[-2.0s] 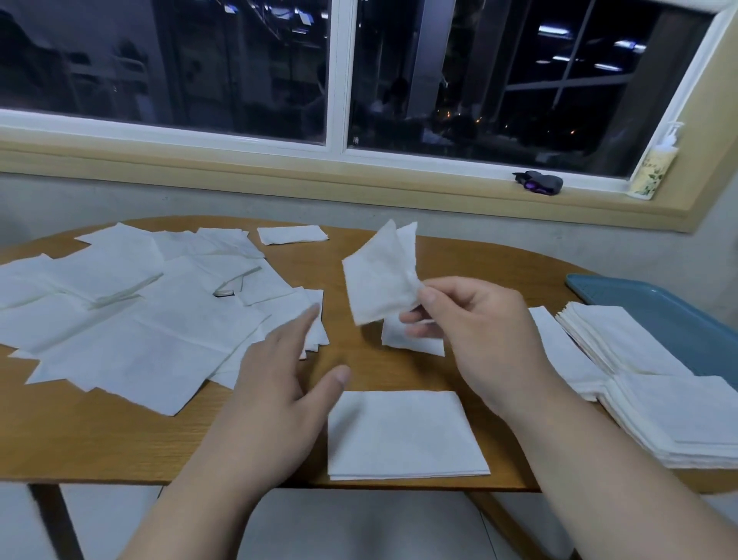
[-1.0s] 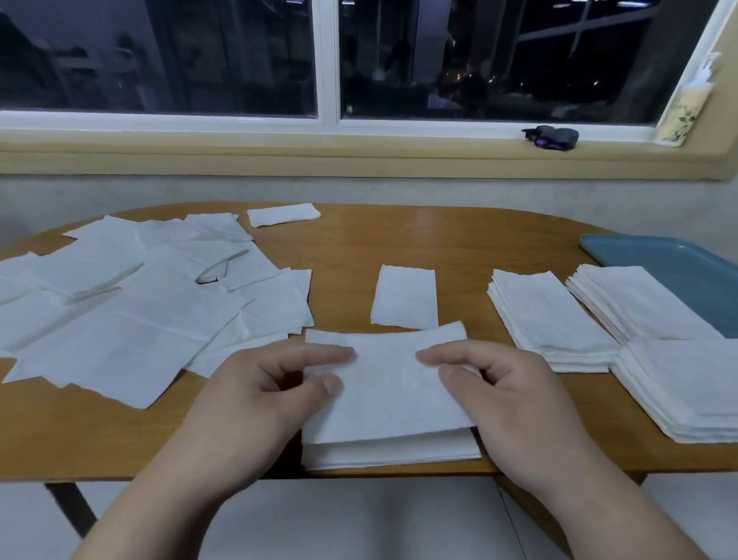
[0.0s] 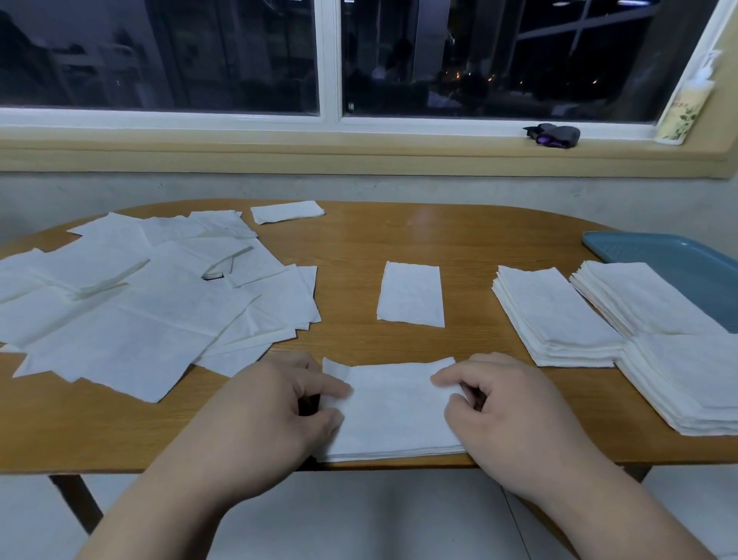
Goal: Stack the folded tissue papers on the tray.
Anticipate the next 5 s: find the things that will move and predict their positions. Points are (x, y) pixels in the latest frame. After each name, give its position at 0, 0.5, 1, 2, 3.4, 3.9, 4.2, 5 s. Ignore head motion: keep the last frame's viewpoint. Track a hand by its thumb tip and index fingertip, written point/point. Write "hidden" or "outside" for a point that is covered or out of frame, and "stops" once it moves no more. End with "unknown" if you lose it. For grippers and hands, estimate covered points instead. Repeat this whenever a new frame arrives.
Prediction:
thin stack of folded tissues: (392, 454) (392, 454) (395, 431) (460, 457) (657, 272) (639, 294) (653, 292) (653, 292)
left hand: (341, 405)/(358, 393) (343, 428)/(361, 410) (346, 433)/(360, 430) (393, 460)/(394, 464) (630, 237)/(619, 218) (618, 266)/(605, 250) (617, 259)/(602, 241) (389, 381)/(386, 362)
right hand: (454, 393)/(427, 388) (454, 389)/(425, 376) (454, 398)/(420, 404) (462, 494)/(452, 432) (691, 268)/(659, 251) (682, 298)/(657, 290) (694, 281)/(666, 272) (415, 334)/(418, 340)

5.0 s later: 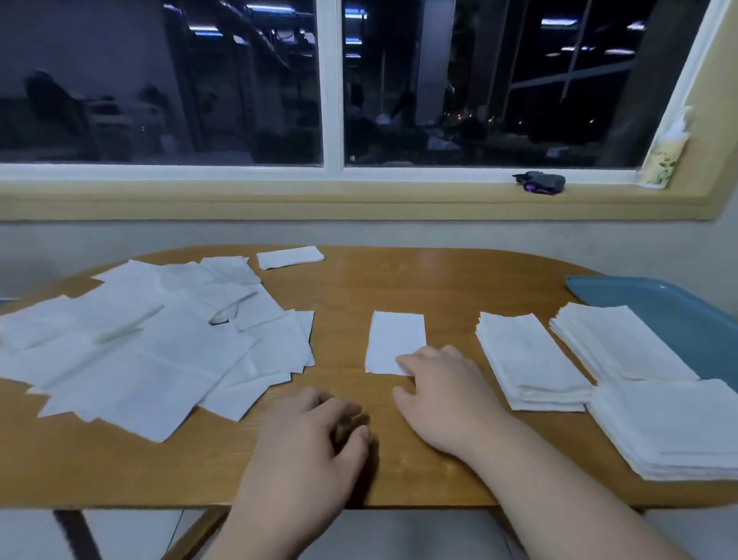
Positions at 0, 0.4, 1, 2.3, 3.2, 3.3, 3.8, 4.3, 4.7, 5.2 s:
folded white tissue: (395, 342) (382, 410) (385, 433) (256, 488) stops
folded white tissue: (159, 375) (159, 375) (159, 375) (159, 375) (141, 403) (147, 408) (156, 449) (182, 439) (173, 460) (162, 488)
left hand: (370, 425)/(368, 407) (382, 446)/(384, 417) (357, 448)/(356, 451) (241, 435)/(252, 429) (68, 488)/(124, 432) (91, 501)/(133, 440) (92, 503)/(108, 496) (135, 432)/(134, 379) (138, 499)/(167, 457) (141, 462)/(163, 469)
right hand: (398, 379)/(402, 384) (398, 452)/(418, 457) (436, 444)/(401, 428) (285, 401)/(273, 394) (96, 526)/(167, 475) (126, 524)/(172, 495) (208, 509)/(190, 519) (239, 428)/(229, 383) (185, 524)/(217, 500) (225, 461)/(217, 438)

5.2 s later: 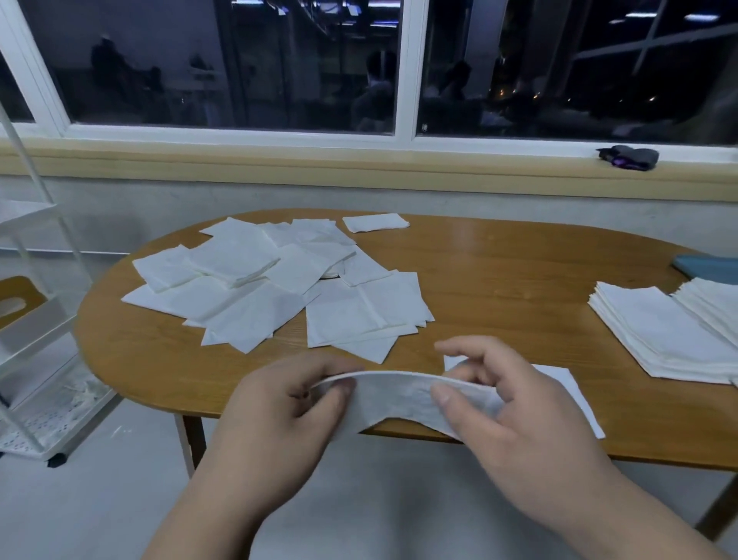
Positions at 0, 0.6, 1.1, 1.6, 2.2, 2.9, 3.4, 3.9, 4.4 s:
folded white tissue: (398, 398) (545, 381) (565, 372) (552, 383) (552, 382) (566, 376) (532, 379) stops
folded white tissue: (344, 314) (344, 314) (344, 314) (344, 314) (344, 314) (344, 314) (344, 314) (344, 314) (323, 307)
left hand: (340, 382)/(371, 387) (457, 347)/(476, 304) (466, 356)/(485, 338) (464, 357)/(477, 341) (467, 364)/(477, 344) (512, 387)/(501, 384) (417, 366)/(417, 371) (294, 352)/(309, 345) (286, 347)/(303, 340)
right hand: (437, 384)/(428, 363) (564, 360)/(548, 344) (571, 350)/(565, 349) (567, 371)/(546, 354) (562, 374)/(544, 366) (565, 388)/(542, 381) (492, 367)/(473, 357) (336, 326)/(329, 314) (324, 324)/(323, 338)

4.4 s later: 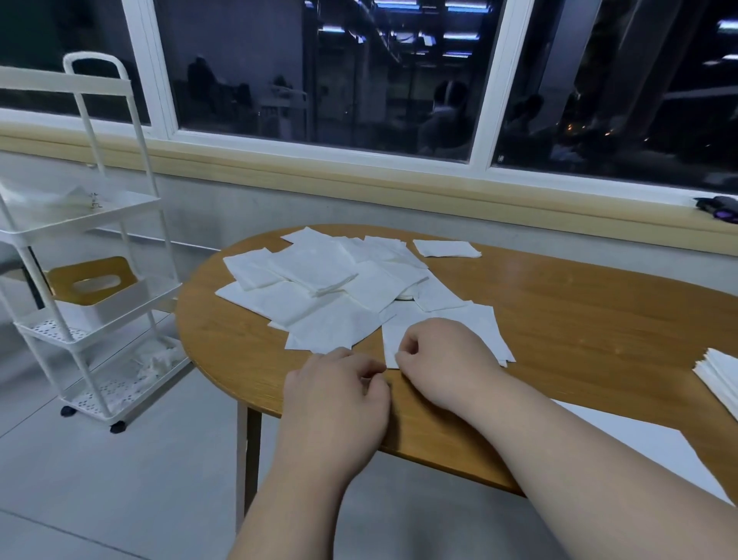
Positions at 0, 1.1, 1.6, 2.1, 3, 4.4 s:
folded white tissue: (401, 329) (474, 444) (439, 442) (482, 443) (644, 426) (641, 444)
left hand: (375, 367)/(390, 361) (441, 407)/(453, 416) (409, 407)/(423, 364) (494, 479)/(491, 465) (587, 406)/(609, 389) (600, 438)/(605, 438)
right hand: (406, 347)/(403, 361) (563, 446)/(552, 437) (486, 495)/(471, 462) (533, 449)/(528, 472) (697, 429)/(683, 410) (693, 457)/(647, 438)

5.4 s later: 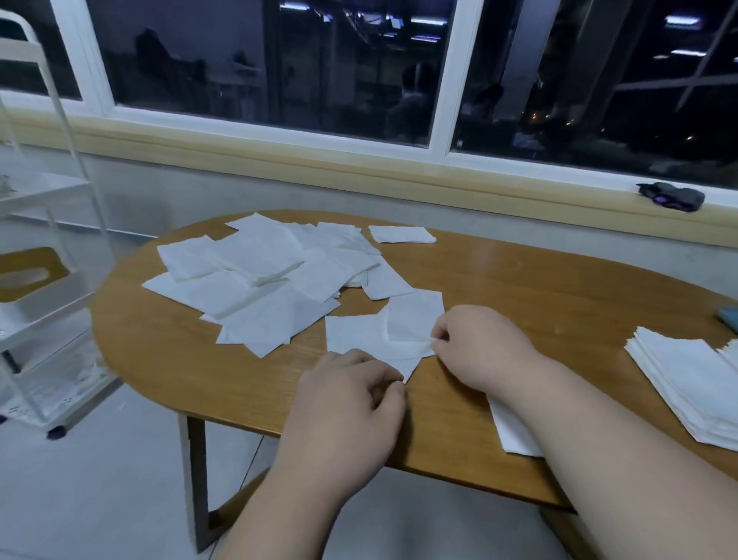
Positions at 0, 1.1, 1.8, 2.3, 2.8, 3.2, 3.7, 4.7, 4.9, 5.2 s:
folded white tissue: (414, 316) (496, 418) (580, 411) (581, 412) (571, 423) (571, 425) (573, 425) (526, 439) stops
folded white tissue: (360, 335) (360, 335) (360, 335) (360, 335) (360, 335) (360, 335) (360, 335) (377, 337) (387, 340) (444, 374)
left hand: (400, 374)/(409, 378) (438, 410)/(457, 343) (532, 404)/(559, 390) (531, 403)/(545, 396) (527, 417)/(537, 413) (529, 424)/(546, 418) (529, 429)/(543, 428) (387, 382)/(394, 378) (387, 389)/(372, 328) (407, 377)/(437, 381)
right hand: (445, 337)/(444, 350) (566, 456)/(560, 390) (651, 415)/(628, 399) (638, 414)/(607, 398) (624, 426)/(593, 410) (622, 447)/(589, 437) (618, 441)/(588, 436) (432, 339)/(429, 353) (444, 335)/(436, 347) (502, 394)/(506, 353)

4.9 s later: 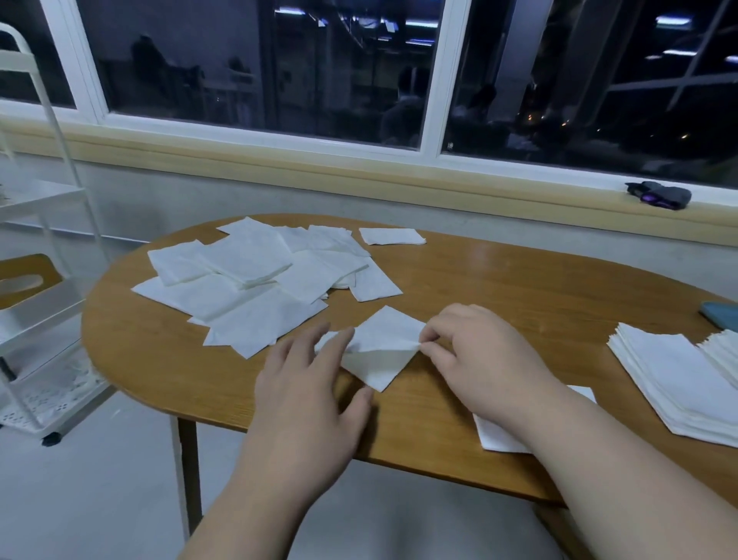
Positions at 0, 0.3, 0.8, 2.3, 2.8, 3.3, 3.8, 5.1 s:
folded white tissue: (371, 339) (423, 371) (537, 402) (689, 503) outside outside (711, 362) (727, 370)
left hand: (368, 387)/(354, 328) (385, 374)/(413, 377) (502, 378)/(504, 322) (626, 458)/(734, 436) outside/(737, 316) (716, 319)/(736, 276) (683, 352)/(693, 330) (420, 390)/(411, 377)
right hand: (425, 333)/(418, 345) (473, 388)/(478, 349) (597, 387)/(620, 323) outside outside outside (734, 369)/(701, 327) (448, 369)/(432, 348)

